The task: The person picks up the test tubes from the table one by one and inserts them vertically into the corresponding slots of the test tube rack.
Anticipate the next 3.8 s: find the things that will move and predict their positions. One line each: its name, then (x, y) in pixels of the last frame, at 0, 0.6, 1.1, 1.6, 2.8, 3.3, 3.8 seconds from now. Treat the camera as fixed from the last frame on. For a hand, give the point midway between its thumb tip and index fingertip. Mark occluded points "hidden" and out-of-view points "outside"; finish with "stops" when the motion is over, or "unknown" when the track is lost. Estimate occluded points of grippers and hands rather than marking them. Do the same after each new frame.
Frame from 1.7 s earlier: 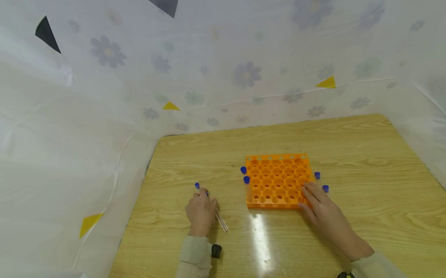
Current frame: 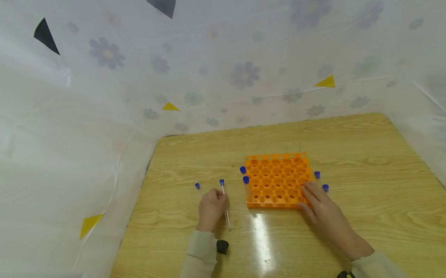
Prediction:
clear test tube with blue cap: (226, 204) (229, 199) (228, 190) (228, 189) (226, 174) (230, 169) (235, 170)
left hand: (227, 196) (229, 187) (228, 178) (229, 178) (231, 163) (236, 158) (242, 160)

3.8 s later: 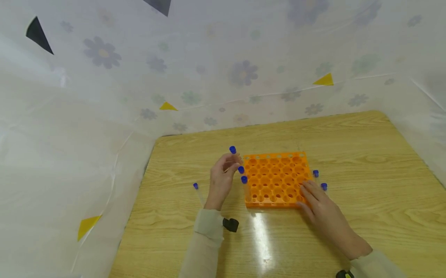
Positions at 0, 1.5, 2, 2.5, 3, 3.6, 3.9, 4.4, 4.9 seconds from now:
clear test tube with blue cap: (234, 169) (239, 176) (241, 180) (241, 180) (247, 176) (243, 169) stops
left hand: (241, 160) (247, 171) (249, 175) (252, 177) (252, 176) (248, 174) (248, 174) (249, 169) (250, 169)

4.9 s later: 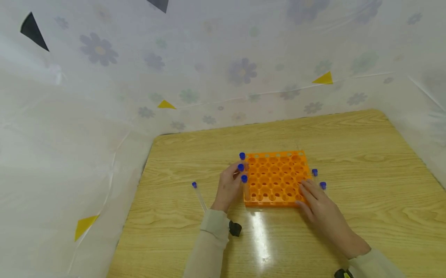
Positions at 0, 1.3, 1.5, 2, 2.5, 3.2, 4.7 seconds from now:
clear test tube with blue cap: (202, 202) (202, 202) (202, 202) (202, 202) (202, 202) (202, 203) (216, 187)
left hand: (249, 168) (235, 168) (228, 168) (209, 175) (199, 188) (202, 197) (217, 179)

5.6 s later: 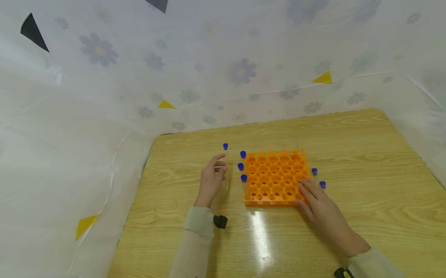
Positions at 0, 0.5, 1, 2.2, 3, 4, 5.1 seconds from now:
clear test tube with blue cap: (226, 168) (228, 157) (233, 151) (241, 155) (244, 158) stops
left hand: (228, 160) (232, 149) (237, 144) (244, 151) (246, 155) (246, 158) (236, 166)

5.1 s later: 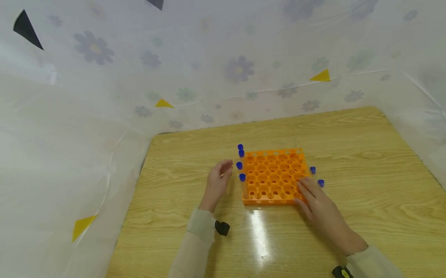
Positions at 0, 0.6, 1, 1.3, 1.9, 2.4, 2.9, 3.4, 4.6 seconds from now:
clear test tube with blue cap: (323, 188) (323, 188) (323, 188) (323, 188) (323, 188) (323, 188) (323, 188) (329, 208) (332, 201)
left hand: (234, 165) (244, 184) (248, 191) stops
right hand: (299, 193) (299, 192) (300, 193) (299, 193) (299, 192) (307, 191) (326, 188) (326, 191) (332, 190)

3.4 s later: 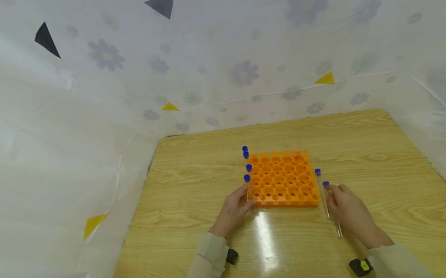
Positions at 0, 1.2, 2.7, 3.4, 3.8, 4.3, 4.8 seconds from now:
clear test tube with blue cap: (333, 209) (337, 203) (322, 169) (292, 152) (280, 149) (267, 145) (257, 139)
right hand: (330, 193) (337, 192) (320, 157) (294, 140) (285, 138) (271, 134) (260, 131)

